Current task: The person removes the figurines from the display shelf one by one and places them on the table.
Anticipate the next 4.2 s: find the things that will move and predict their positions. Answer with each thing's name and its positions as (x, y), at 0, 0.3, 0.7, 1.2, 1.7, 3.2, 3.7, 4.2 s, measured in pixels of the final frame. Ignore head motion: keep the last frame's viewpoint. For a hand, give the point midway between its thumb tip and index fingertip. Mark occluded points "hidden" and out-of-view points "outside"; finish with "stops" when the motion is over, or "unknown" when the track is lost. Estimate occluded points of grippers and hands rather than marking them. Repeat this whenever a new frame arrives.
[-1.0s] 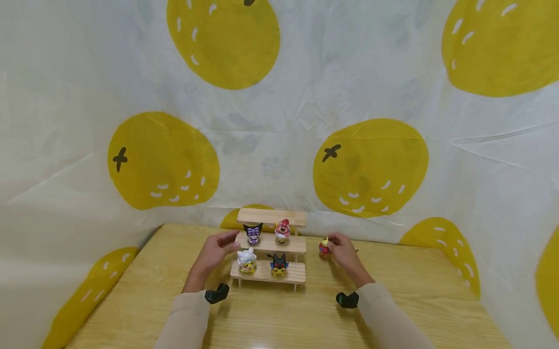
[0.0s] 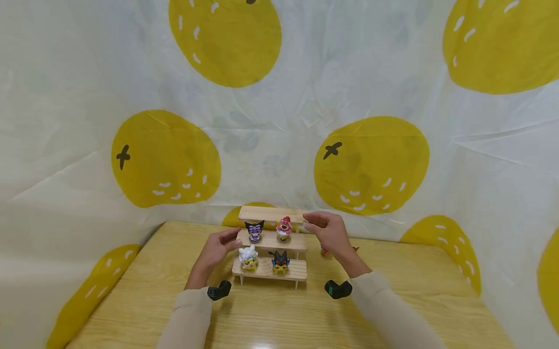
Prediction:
pink bear cupcake figurine: (284, 229) (284, 229) (284, 228) (290, 230) (312, 233) (342, 245) (343, 249) (348, 252)
right hand: (310, 221) (296, 220) (286, 222) (293, 222) (318, 226) (347, 237) (348, 241) (353, 245)

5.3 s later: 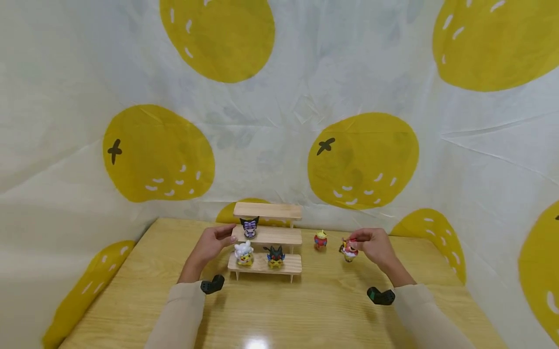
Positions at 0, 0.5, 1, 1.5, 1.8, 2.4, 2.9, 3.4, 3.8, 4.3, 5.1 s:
right hand: (356, 244) (351, 250) (352, 249) (351, 247) (351, 247) (359, 235) (344, 228) (333, 227) (323, 227) (310, 228) (292, 227)

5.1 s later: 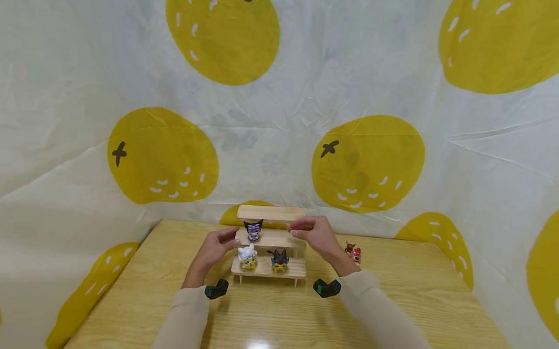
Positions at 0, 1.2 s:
right hand: (296, 230) (269, 223)

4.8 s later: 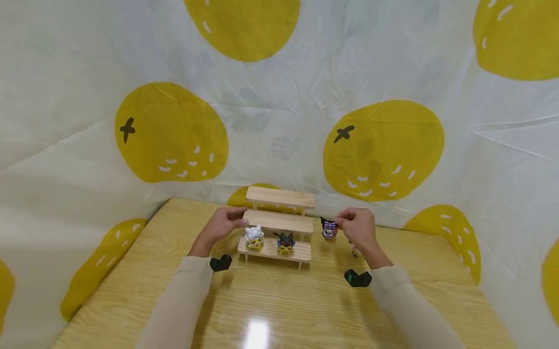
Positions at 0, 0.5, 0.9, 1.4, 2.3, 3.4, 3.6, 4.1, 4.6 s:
purple and black Kuromi figurine: (329, 228) (330, 233) (329, 236) (330, 237) (329, 242) stops
right hand: (342, 220) (342, 227) (342, 230) (343, 232) stops

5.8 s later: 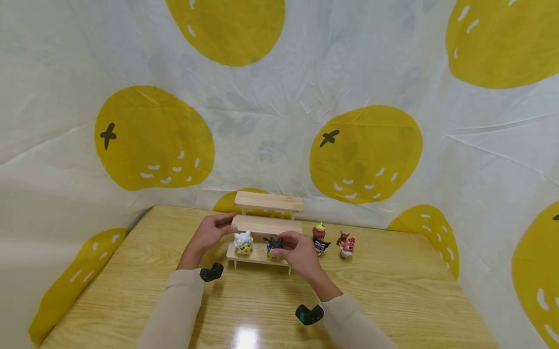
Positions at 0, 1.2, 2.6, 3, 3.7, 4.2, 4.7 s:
yellow figurine with black hood: (274, 248) (291, 252) (341, 268) (344, 270) (346, 272) (346, 271) hidden
right hand: (278, 246) (297, 250) (348, 266) (351, 268) (354, 272) (353, 269) (334, 252)

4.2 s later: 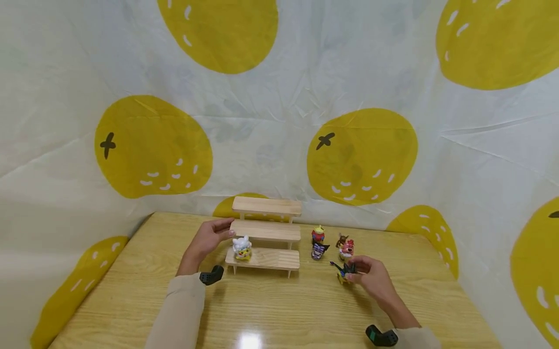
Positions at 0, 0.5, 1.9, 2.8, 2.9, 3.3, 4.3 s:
yellow figurine with white hood: (242, 248) (242, 248) (241, 249) (249, 253) (253, 253) (269, 253) (293, 255)
right hand: (352, 271) (333, 253) (244, 243) (251, 250) (255, 250) (272, 251) (297, 253)

